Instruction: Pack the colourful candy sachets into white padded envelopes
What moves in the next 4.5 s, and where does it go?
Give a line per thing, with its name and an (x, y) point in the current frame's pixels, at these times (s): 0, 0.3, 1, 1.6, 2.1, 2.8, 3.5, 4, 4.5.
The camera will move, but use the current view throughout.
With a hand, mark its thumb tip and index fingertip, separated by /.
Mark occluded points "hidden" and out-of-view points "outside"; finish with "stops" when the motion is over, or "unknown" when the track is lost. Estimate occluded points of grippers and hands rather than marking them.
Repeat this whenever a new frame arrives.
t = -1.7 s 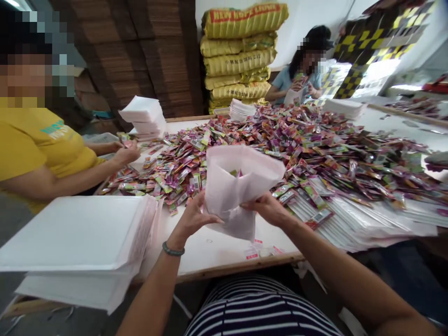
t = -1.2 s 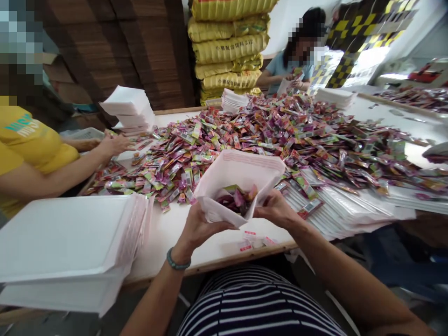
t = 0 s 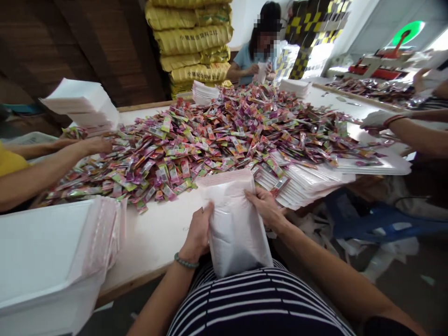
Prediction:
white padded envelope: (236, 227) (238, 223) (247, 222) (245, 226) (243, 227) (246, 232) (243, 234) (240, 224) (327, 89)
adhesive backing strip: (227, 178) (234, 177) (262, 165) hidden hidden hidden hidden hidden hidden
left hand: (216, 201)/(221, 204) (223, 190)/(222, 190) (232, 189)/(228, 184) (228, 201)/(221, 194) (219, 201)/(215, 205) (208, 220)/(221, 210) (204, 229)/(203, 219) (227, 207)/(219, 208) (210, 204)/(205, 207)
right hand: (244, 193)/(240, 195) (251, 195)/(247, 196) (277, 155)/(267, 157) (238, 198)/(234, 193) (244, 195)/(242, 196) (262, 215)/(247, 212) (222, 243)/(220, 233) (232, 192)/(227, 189) (348, 76)/(335, 98)

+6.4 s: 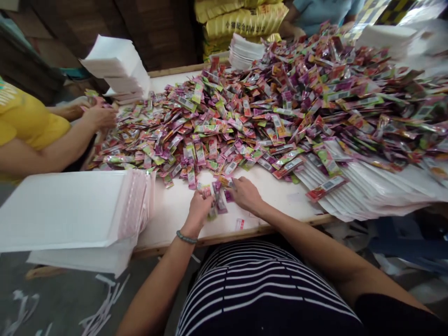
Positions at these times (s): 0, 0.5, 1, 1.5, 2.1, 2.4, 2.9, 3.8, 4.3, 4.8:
white padded envelope: (66, 209) (66, 209) (66, 209) (66, 209) (66, 209) (66, 209) (66, 209) (66, 209) (81, 208) (199, 189)
small bunch of candy sachets: (219, 196) (203, 225) (203, 229) (203, 229) (203, 229) (203, 229) (218, 224) (197, 216) (214, 197) (254, 184)
green and purple candy sachet: hidden hidden hidden hidden (212, 172) (231, 153) hidden hidden hidden hidden
left hand: (214, 195)/(208, 192) (197, 223)/(197, 209) (186, 192)/(185, 192) (179, 198)/(184, 195) (206, 189)/(202, 187) (200, 197)/(203, 190) (211, 232)/(215, 217) (130, 218)/(130, 212) (112, 220)/(117, 201) (220, 203)/(223, 201)
right hand: (231, 188)/(234, 185) (207, 228)/(202, 221) (192, 169)/(198, 157) (209, 161)/(207, 159) (208, 180)/(213, 176) (227, 165)/(228, 163) (224, 181)/(218, 179) (212, 219)/(196, 208) (219, 205)/(211, 190) (252, 194)/(248, 179)

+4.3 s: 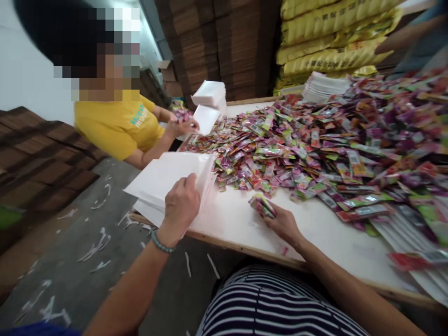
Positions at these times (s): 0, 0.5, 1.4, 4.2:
white padded envelope: (169, 179) (248, 196) (241, 200) (252, 222)
small bunch of candy sachets: (262, 206) (312, 206) hidden hidden
left hand: (195, 189)/(199, 179) (267, 214)/(270, 214) (278, 213)/(279, 220) (272, 221)/(278, 207)
right hand: (265, 216)/(260, 200) (307, 217)/(306, 201) (277, 221)/(277, 226) (360, 127)/(343, 121)

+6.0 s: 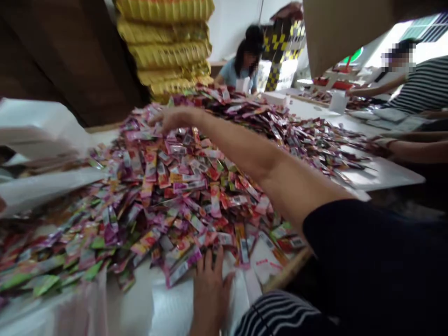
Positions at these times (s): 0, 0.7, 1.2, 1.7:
right hand: (176, 89)/(161, 105) (280, 219)/(282, 192) unknown

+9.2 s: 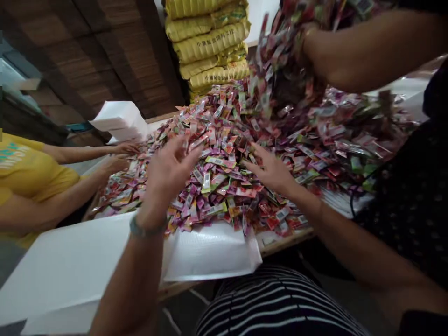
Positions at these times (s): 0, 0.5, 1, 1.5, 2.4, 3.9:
white padded envelope: (210, 252) (210, 252) (210, 252) (210, 252) (209, 274) (208, 273)
right hand: (244, 166)/(249, 145) (270, 215)/(276, 197) (279, 225)/(275, 207) (260, 229)/(254, 223) (273, 224)/(270, 225) (274, 209)/(276, 196)

